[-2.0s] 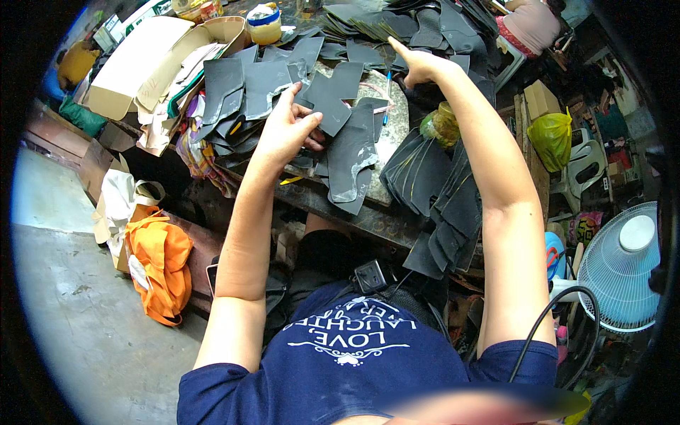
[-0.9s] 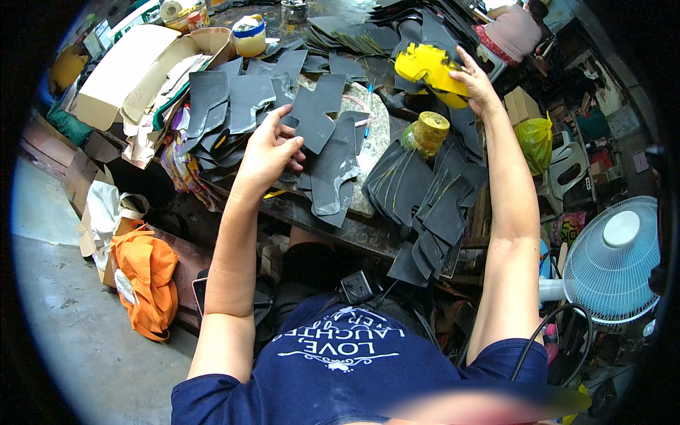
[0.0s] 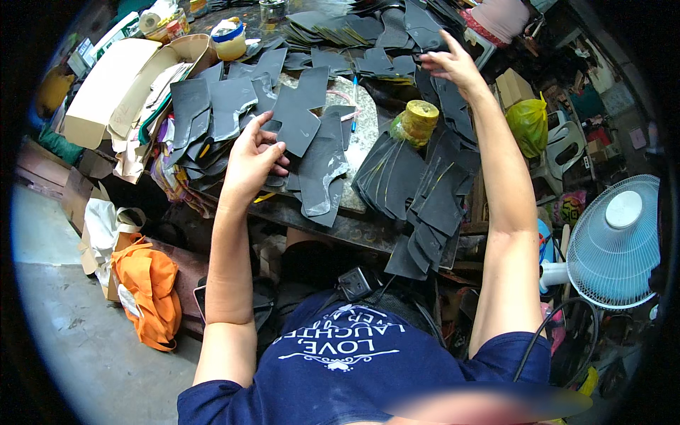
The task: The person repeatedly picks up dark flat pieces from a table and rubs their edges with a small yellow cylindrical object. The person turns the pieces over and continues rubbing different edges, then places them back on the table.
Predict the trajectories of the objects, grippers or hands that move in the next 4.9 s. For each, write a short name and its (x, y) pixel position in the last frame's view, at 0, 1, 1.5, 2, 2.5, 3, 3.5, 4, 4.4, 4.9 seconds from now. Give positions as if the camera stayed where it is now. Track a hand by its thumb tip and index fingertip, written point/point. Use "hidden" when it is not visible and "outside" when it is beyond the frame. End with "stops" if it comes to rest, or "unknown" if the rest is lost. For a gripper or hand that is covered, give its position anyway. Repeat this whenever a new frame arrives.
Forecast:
bunch of black yellow-backed pieces: (387, 64) (387, 64) (387, 64) (387, 64) (387, 64) (387, 64) (387, 64) (377, 64) (396, 70) (371, 163)
black notched yellow-backed piece: hidden (445, 77) (330, 128) (348, 140) (321, 128) (313, 128) (337, 117) (315, 120) (313, 120) (316, 153)
black notched flat piece: hidden hidden hidden hidden (434, 40) (432, 51) (328, 132) (303, 130) (298, 137) (333, 149)
left hand: (283, 143)/(271, 113) (280, 142)/(268, 112) (335, 134)/(346, 133) (348, 157)/(369, 162) (323, 155)/(343, 151) (323, 147)/(337, 137) (328, 151)/(335, 140) (315, 166)/(326, 140) (314, 149)/(326, 138) (347, 173)/(350, 161)
right hand: (427, 53)/(441, 33) (462, 77)/(478, 55) (362, 164)/(387, 89) (394, 149)/(419, 95) (437, 65)/(457, 35) (445, 52)/(454, 16) (364, 148)/(392, 70) (390, 91)/(375, 47) (418, 84)/(428, 34) (411, 149)/(439, 94)

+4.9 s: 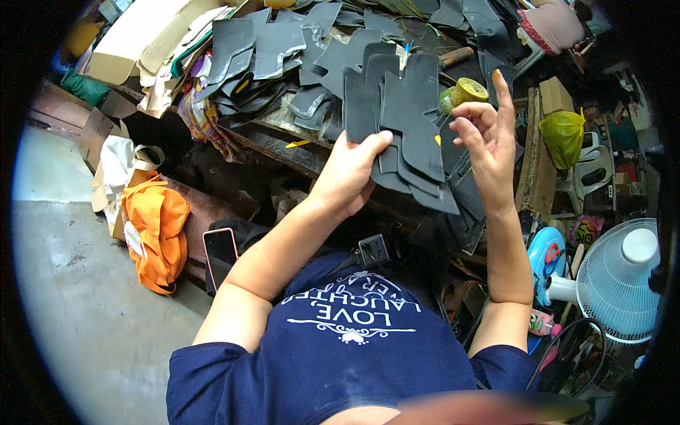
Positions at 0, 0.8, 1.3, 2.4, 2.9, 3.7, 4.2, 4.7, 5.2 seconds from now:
bunch of black yellow-backed pieces: (416, 127) (406, 142) (450, 152) (445, 157) (548, 83) hidden hidden hidden hidden
black notched yellow-backed piece: (361, 106) (349, 102) (380, 106) (393, 93) (344, 95) (384, 93) (387, 90) (391, 98) (401, 95)
black notched flat piece: (380, 106) (372, 88) (404, 82) (414, 63) (351, 47) (381, 65) (394, 100) (409, 98) (412, 97)
left hand: (391, 132)/(395, 122) (385, 147)/(381, 129) (410, 156)/(404, 136) (407, 121)/(407, 115) (349, 100)/(371, 101) (381, 86)/(401, 97) (353, 103)/(376, 102) (347, 110)/(370, 110) (362, 106)/(383, 103)
right hand: (461, 121)/(494, 77) (534, 117)/(567, 104) (473, 123)/(517, 91) (462, 133)/(503, 94) (562, 72)/(598, 71) (406, 98)/(427, 34) (410, 114)/(428, 56) (427, 109)/(449, 54) (424, 120)/(454, 56)

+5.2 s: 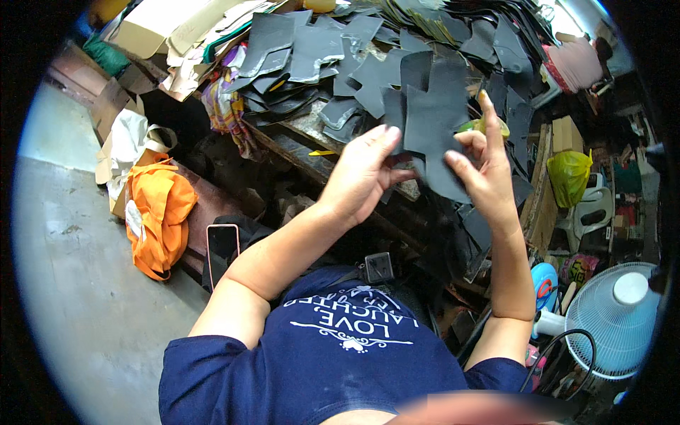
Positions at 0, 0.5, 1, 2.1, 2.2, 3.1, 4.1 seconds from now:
black notched yellow-backed piece: (430, 122) (485, 55) (509, 49) (509, 49) (509, 49) hidden hidden
black notched flat piece: (441, 125) (490, 57) (510, 50) (510, 50) (510, 50) hidden hidden
left hand: (394, 127)/(413, 127) (411, 161)/(428, 150) (402, 189)/(420, 172) (387, 199)/(402, 186) (389, 203)/(401, 189) (425, 218)/(449, 188) (437, 187)/(437, 150)
right hand: (448, 150)/(486, 92) (494, 73)/(525, 44) (488, 77)/(505, 55) (459, 193)/(479, 148) (464, 196)/(486, 151) (497, 231)/(529, 207) (475, 209)/(512, 172)

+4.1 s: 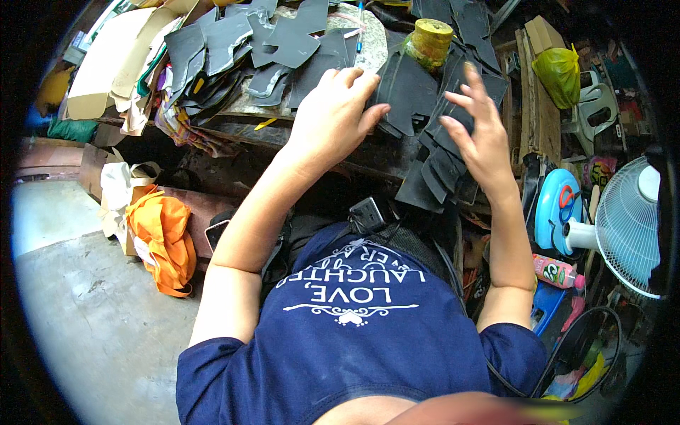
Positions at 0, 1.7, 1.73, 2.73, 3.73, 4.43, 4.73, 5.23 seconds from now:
yellow glue jar: (428, 44) (428, 37) (429, 37) (431, 44) (425, 41) (413, 28) stops
fanned stack of black pieces: (405, 92) (405, 92) (405, 92) (410, 99) (350, 31) (335, 30) stops
black curved-edge piece: hidden hidden hidden hidden hidden (372, 62) (365, 80) (375, 85)
left hand: (390, 111)/(375, 75) (424, 11)/(415, 13) (425, 10)/(416, 13) (418, 93)/(401, 51) (338, 16)/(322, 0) (380, 74)/(372, 58) (377, 96)/(386, 100) (387, 105)/(393, 111)
right hand: (444, 122)/(469, 69) (434, 58)/(437, 32) (430, 59)/(436, 33) (473, 85)/(487, 51) (426, 51)/(477, 10) (407, 99)/(435, 35) (427, 97)/(419, 63) (425, 115)/(401, 95)

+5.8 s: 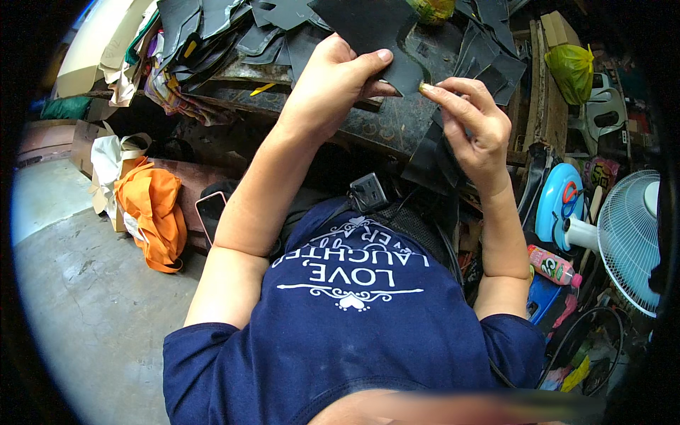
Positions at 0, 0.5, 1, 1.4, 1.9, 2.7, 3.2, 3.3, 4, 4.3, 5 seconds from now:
yellow glue jar: (431, 8) (431, 8) (431, 8) (440, 4) outside outside stops
black curved-edge piece: (374, 32) (416, 48) (437, 53) (406, 79) stops
pair of black curved-edge pieces: hidden hidden hidden hidden hidden hidden (384, 14) (368, 17) (350, 30) (356, 31) (342, 19)
left hand: (389, 54)/(392, 56) (408, 67)/(402, 49) (409, 86)/(398, 27) outside outside outside (335, 4)/(375, 27) (345, 13)/(369, 26) (364, 41)/(360, 35) (371, 43)/(369, 35) (357, 32)/(361, 30)
right hand: (445, 111)/(426, 87) (469, 118)/(458, 103) (507, 82)/(501, 61) (484, 28)/(482, 9) (424, 10)/outside (377, 34)/outside (402, 21)/outside (402, 39)/outside (421, 46)/(413, 7) (419, 58)/(403, 24) (420, 89)/(395, 63)

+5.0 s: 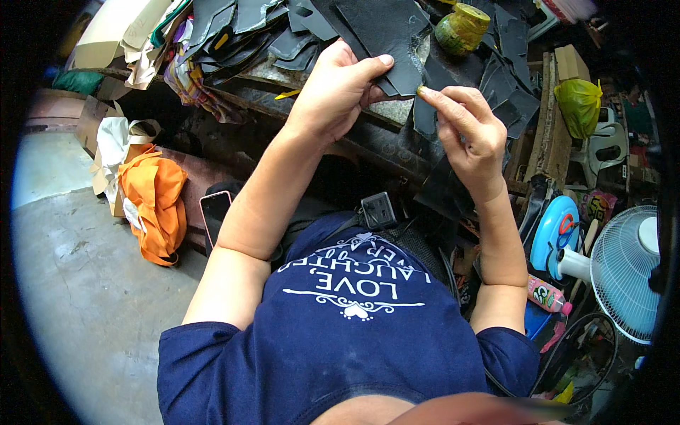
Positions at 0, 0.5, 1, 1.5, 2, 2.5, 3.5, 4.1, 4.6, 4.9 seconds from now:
yellow glue jar: (462, 30) (462, 30) (462, 30) (462, 30) (462, 30) (462, 30) (462, 34) (474, 20) (461, 38) (464, 25)
pair of black curved-edge pieces: (377, 37) (316, 14) (295, 65) (316, 68) (329, 53) (370, 57) (443, 95) stops
black curved-edge piece: hidden hidden (373, 17) (330, 53) (316, 39) (371, 47) (481, 1) outside outside outside
left hand: (393, 54)/(395, 52) (329, 39)/(319, 19) (293, 82)/(283, 58) (309, 65)/(302, 47) (319, 57)/(322, 36) (377, 65)/(375, 43) (472, 22)/(456, 6) (475, 15)/(456, 6) outside (403, 11)/outside
right hand: (442, 117)/(425, 90) (461, 74)/(457, 40) (375, 32)/outside (353, 69)/(333, 9) (392, 40)/outside (426, 83)/(418, 43) (498, 43)/(500, 27) (448, 41)/(467, 27) (479, 46)/(492, 35) (486, 43)/(486, 32)

